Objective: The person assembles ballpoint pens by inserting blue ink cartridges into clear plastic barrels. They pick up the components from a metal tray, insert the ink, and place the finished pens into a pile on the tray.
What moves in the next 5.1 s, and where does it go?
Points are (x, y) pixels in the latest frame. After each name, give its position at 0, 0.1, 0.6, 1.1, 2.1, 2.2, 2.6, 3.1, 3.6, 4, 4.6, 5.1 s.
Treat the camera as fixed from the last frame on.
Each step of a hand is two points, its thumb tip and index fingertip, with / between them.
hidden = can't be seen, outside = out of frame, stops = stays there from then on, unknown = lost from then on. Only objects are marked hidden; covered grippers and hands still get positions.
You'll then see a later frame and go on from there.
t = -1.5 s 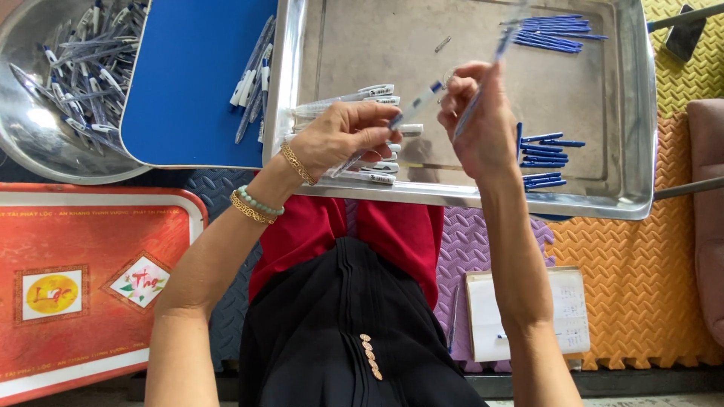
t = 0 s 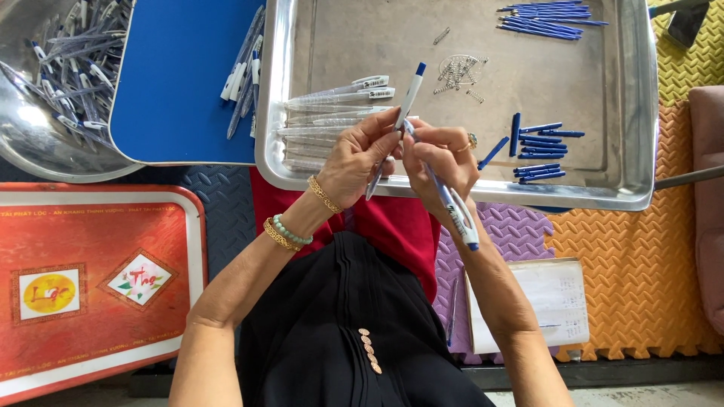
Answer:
clear pen with white clip and blue button: (441, 187) (446, 181) (515, 83) (504, 143) (519, 156) (532, 104) (558, 59) (601, 81) (641, 88) (556, 88) (607, 78) (614, 63)
clear pen barrel with white clip: (396, 129) (393, 130) (402, 141) (402, 143) (399, 145) (400, 153) (408, 171) (416, 179) (411, 167) (418, 162) (416, 61) (365, 48)
blue plastic pen plunger: hidden hidden hidden hidden hidden hidden (494, 87) (540, 95) (572, 104) (566, 133) hidden hidden
thin blue ink cartridge: hidden hidden hidden hidden hidden hidden (461, 118) (491, 127) (486, 121) (496, 122) (520, 99) (533, 69)
left hand: (400, 133)/(405, 108) (397, 133)/(404, 109) (401, 144)/(417, 122) (403, 145)/(420, 122) (403, 149)/(416, 122) (405, 154)/(421, 126) (414, 173)/(436, 144) (439, 168)/(455, 146) (454, 149)/(473, 131) (460, 145)/(480, 130) (437, 86)/(430, 86) (410, 55)/(408, 60)
right hand: (403, 138)/(411, 146) (402, 137)/(408, 147) (481, 78)/(452, 90) (439, 127)/(448, 124) (449, 126)/(441, 135) (478, 97)/(458, 92) (525, 54)/(513, 70) (578, 70)/(564, 78) (602, 85)/(593, 90) (524, 101)/(514, 112) (571, 81)/(560, 91) (584, 59)/(573, 66)

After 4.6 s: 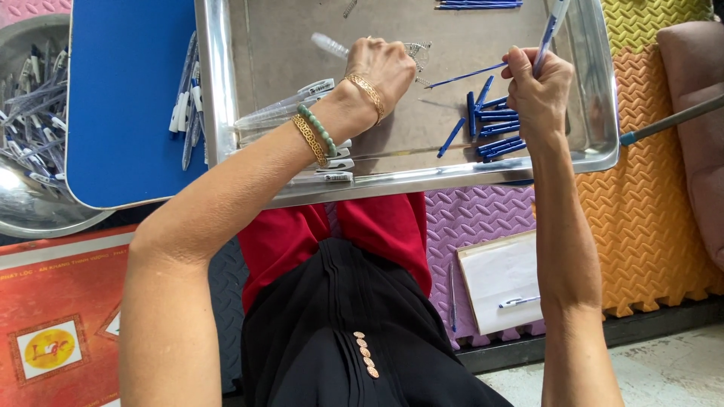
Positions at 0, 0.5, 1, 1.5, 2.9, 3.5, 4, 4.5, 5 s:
clear pen with white clip and blue button: (547, 40) (555, 23) (527, 10) outside outside outside outside (345, 132) (358, 80)
clear pen barrel with white clip: (356, 57) (301, 53) (284, 88) hidden (262, 81) stops
rectangular steel tray: (404, 68) (404, 68) (404, 68) (404, 68) (399, 45) (383, 72) (383, 72) (391, 83) (388, 60)
thin blue ink cartridge: (467, 76) (477, 42) (464, 16) hidden hidden hidden hidden hidden hidden
cluster of small metal springs: (401, 61) (401, 61) (401, 61) (421, 42) outside stops
left hand: (387, 77)/(379, 78) (351, 51)/(350, 56) (327, 71)/(302, 30) (445, 92)/(435, 2) outside (318, 79)/(308, 42) (353, 14)/outside (222, 146)/(189, 126) (202, 96)/(183, 76)
right hand: (512, 49)/(505, 61) (524, 24)/(516, 33) (503, 3)/(510, 25) (468, 7)/outside outside (448, 7)/outside (398, 22)/outside (371, 126)/(344, 111) (355, 92)/(357, 82)

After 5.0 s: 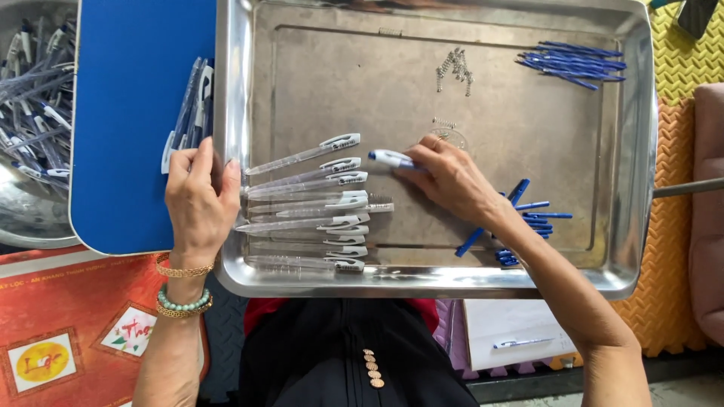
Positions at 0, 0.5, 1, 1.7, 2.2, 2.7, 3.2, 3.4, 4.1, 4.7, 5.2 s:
clear pen with white clip and blue button: (403, 162) (410, 129) (458, 68) (414, 210) (488, 213) (521, 265) (511, 264) (513, 268) (551, 214) (640, 178) (552, 179)
clear pen barrel with white clip: hidden hidden (200, 128) (337, 242) (401, 230) (401, 233) (401, 243) (401, 244) (414, 237) (408, 253) (425, 166)
left hand: (232, 162)/(212, 137) (202, 141)/(168, 115) (196, 109)/(182, 103) (359, 257)/(354, 245) (405, 258)/(415, 218) (403, 261)/(414, 219) (407, 263)/(419, 224) (411, 263)/(420, 221) (424, 252)/(434, 216) (423, 270)/(444, 237) (449, 170)/(434, 189)
right hand: (398, 174)/(401, 162) (425, 134)/(427, 126) (448, 88)/(463, 105) (418, 187)/(369, 178) (474, 216)/(430, 209) (452, 251)/(461, 242) (444, 253)/(449, 241) (446, 252)/(449, 243) (499, 219)/(479, 200) (592, 183)/(580, 208) (514, 199)/(483, 183)

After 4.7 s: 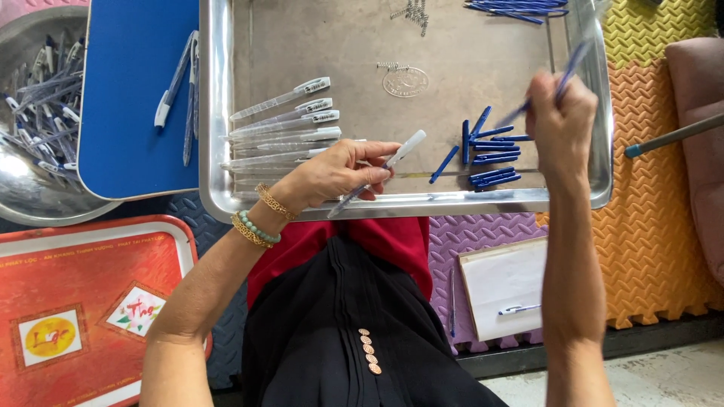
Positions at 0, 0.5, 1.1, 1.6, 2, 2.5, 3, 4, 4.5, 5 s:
clear pen with white clip and blue button: (571, 66) (492, 76) (502, 75) (559, 56) (538, 59) (514, 54) (635, 46) (403, 131) (447, 115) (460, 149)
clear pen barrel with white clip: (378, 173) (386, 90) (400, 54) (393, 59) (311, 106) (277, 144) stops
clear pen barrel with white clip: (174, 81) (174, 81) (174, 81) (174, 81) (174, 81) (174, 81) (174, 81) (309, 140) (362, 152) (368, 157)
thin blue ink cartridge: hidden hidden (456, 93) (491, 69) (470, 84) (454, 98) (502, 30) stops
left hand: (388, 175)/(407, 150) (405, 90)/(392, 105) (425, 67)/(413, 74) (410, 92)/(398, 90) (323, 103)/(331, 94) (417, 102)/(419, 106) (269, 30)/(254, 43) (325, 142)/(324, 125) (361, 163)/(366, 132) (365, 161)/(379, 134)
right hand: (533, 82)/(529, 110) (459, 95)/(438, 99) (459, 92)/(454, 96) (518, 69)/(516, 66) (500, 80)/(497, 77) (489, 86)/(481, 85) (639, 21)/(597, 42) (389, 127)/(369, 129) (383, 133)/(373, 128) (391, 144)/(391, 134)

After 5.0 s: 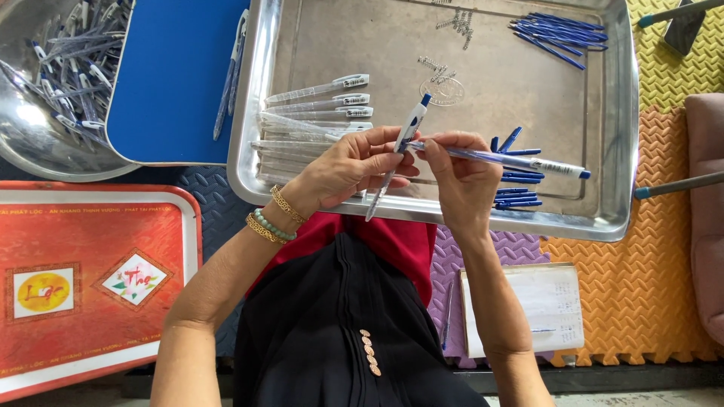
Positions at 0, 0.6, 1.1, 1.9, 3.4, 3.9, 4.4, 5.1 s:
clear pen with white clip and blue button: (500, 159) (495, 175) (531, 112) (547, 137) (591, 63) (621, 79) (548, 103) (492, 161)
clear pen barrel with white clip: (398, 156) (399, 161) (402, 162) (399, 150) (348, 54) (321, 67) stops
clear pen barrel with white clip: hidden hidden hidden hidden hidden (229, 74) (209, 64) (391, 148)
left hand: (401, 158)/(417, 134) (407, 165)/(417, 133) (410, 165)/(424, 140) (408, 150)/(425, 140) (362, 55)/(363, 59) (231, 27)/(231, 25) (221, 52)/(222, 49) (399, 156)/(407, 116)
right hand: (431, 145)/(432, 135) (417, 154)/(421, 147) (474, 113)/(451, 111) (543, 147)/(536, 147) (563, 62)/(555, 63) (613, 55)/(571, 74) (505, 89)/(481, 115) (422, 142)/(426, 130)

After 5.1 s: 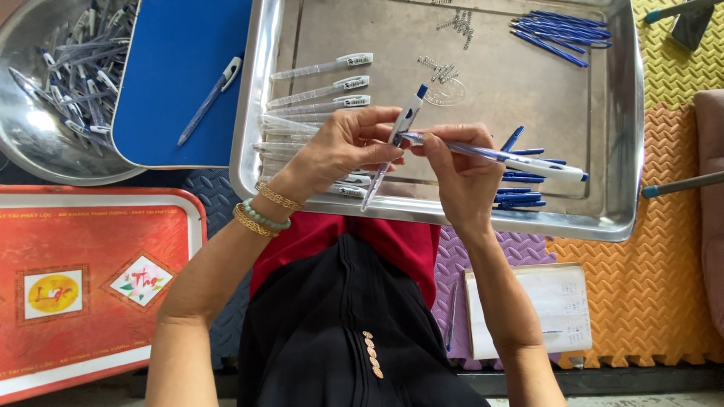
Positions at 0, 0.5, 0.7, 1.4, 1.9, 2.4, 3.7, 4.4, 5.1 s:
clear pen with white clip and blue button: (496, 156) (499, 157) (495, 157) (517, 111) (553, 72) (556, 135) (594, 68) (634, 77) (602, 92)
clear pen barrel with white clip: (394, 145) (398, 147) (397, 150) (393, 163) (400, 186) (398, 188) (470, 74) (322, 55) (325, 87)
blue plastic pen plunger: hidden hidden hidden hidden (489, 106) (523, 194) hidden hidden hidden
thin blue ink cartridge: hidden hidden hidden hidden (453, 133) (457, 130) (521, 76) (544, 56) (544, 56)
left hand: (402, 153)/(410, 113) (411, 160)/(415, 128) (411, 160)/(414, 130) (407, 170)/(414, 138) (414, 190)/(435, 142) (413, 188)/(436, 140) (469, 83)/(471, 81) (347, 65)/(344, 56) (221, 87)/(209, 70)
right hand: (425, 138)/(429, 127) (424, 142)/(429, 132) (420, 142)/(424, 135) (466, 114)/(445, 114) (524, 70)/(511, 92) (544, 149)/(540, 156) (575, 52)/(563, 63) (635, 62)/(604, 70) (593, 88)/(548, 102)

